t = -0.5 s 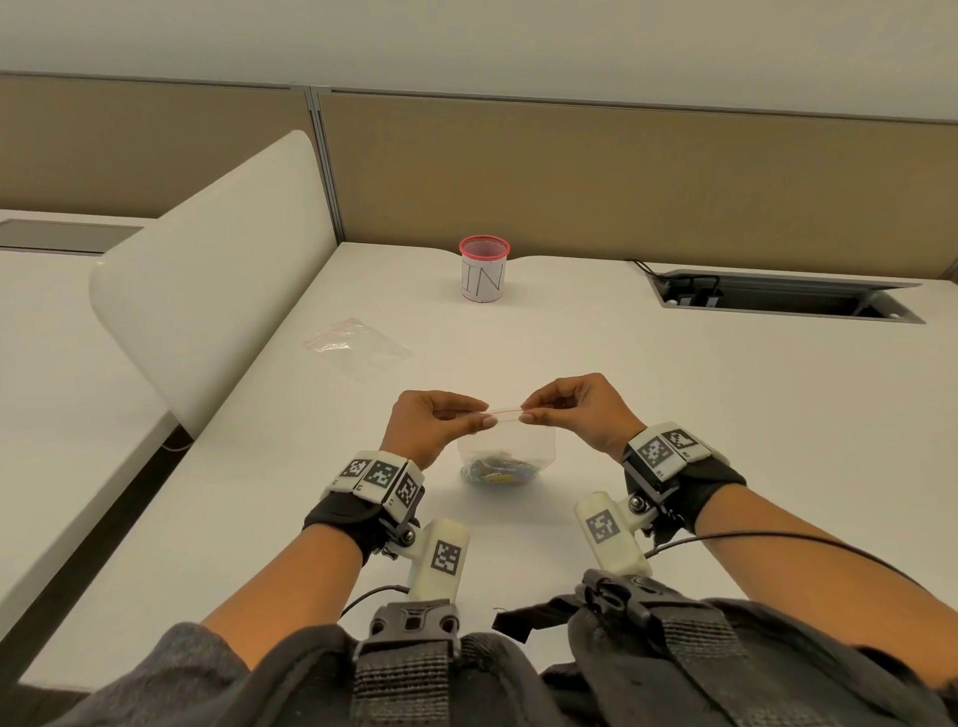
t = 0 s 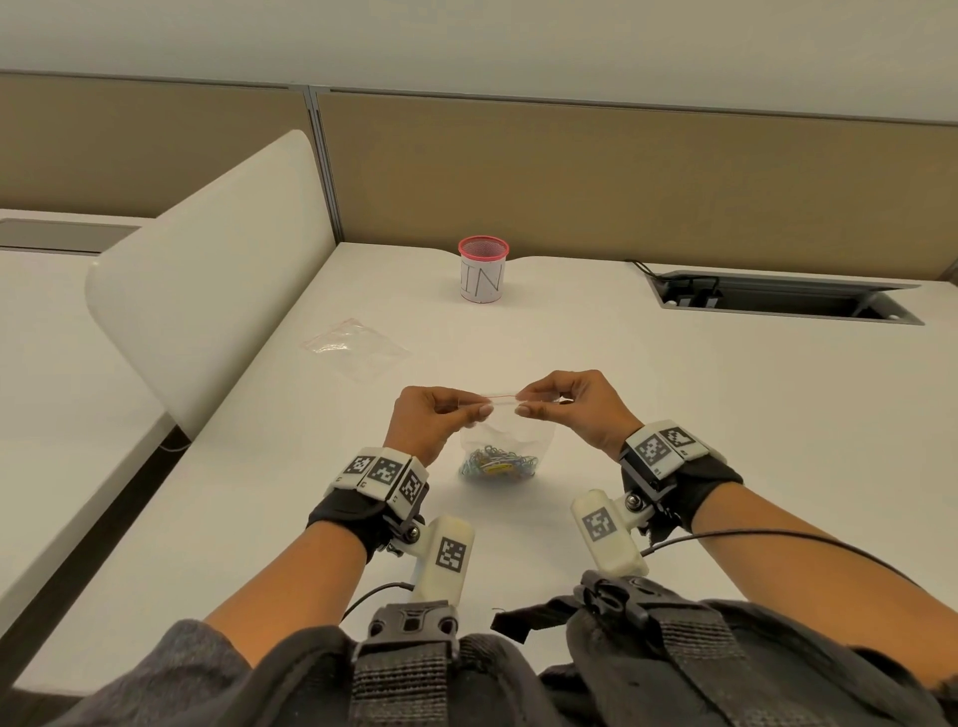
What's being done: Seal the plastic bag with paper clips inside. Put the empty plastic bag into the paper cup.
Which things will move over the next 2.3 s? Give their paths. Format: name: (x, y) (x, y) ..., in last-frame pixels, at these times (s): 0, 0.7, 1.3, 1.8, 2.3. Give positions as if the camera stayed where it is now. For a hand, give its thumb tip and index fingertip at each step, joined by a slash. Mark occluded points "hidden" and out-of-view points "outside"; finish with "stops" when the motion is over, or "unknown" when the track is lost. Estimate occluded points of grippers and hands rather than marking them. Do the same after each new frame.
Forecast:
left hand: (489, 408)/(487, 396) (486, 402)/(480, 401) (483, 399)/(475, 401) (469, 396)/(470, 398) (458, 395)/(468, 397)
right hand: (519, 408)/(520, 395) (507, 407)/(509, 403) (515, 404)/(513, 399) (543, 403)/(544, 399) (524, 429)/(519, 412)

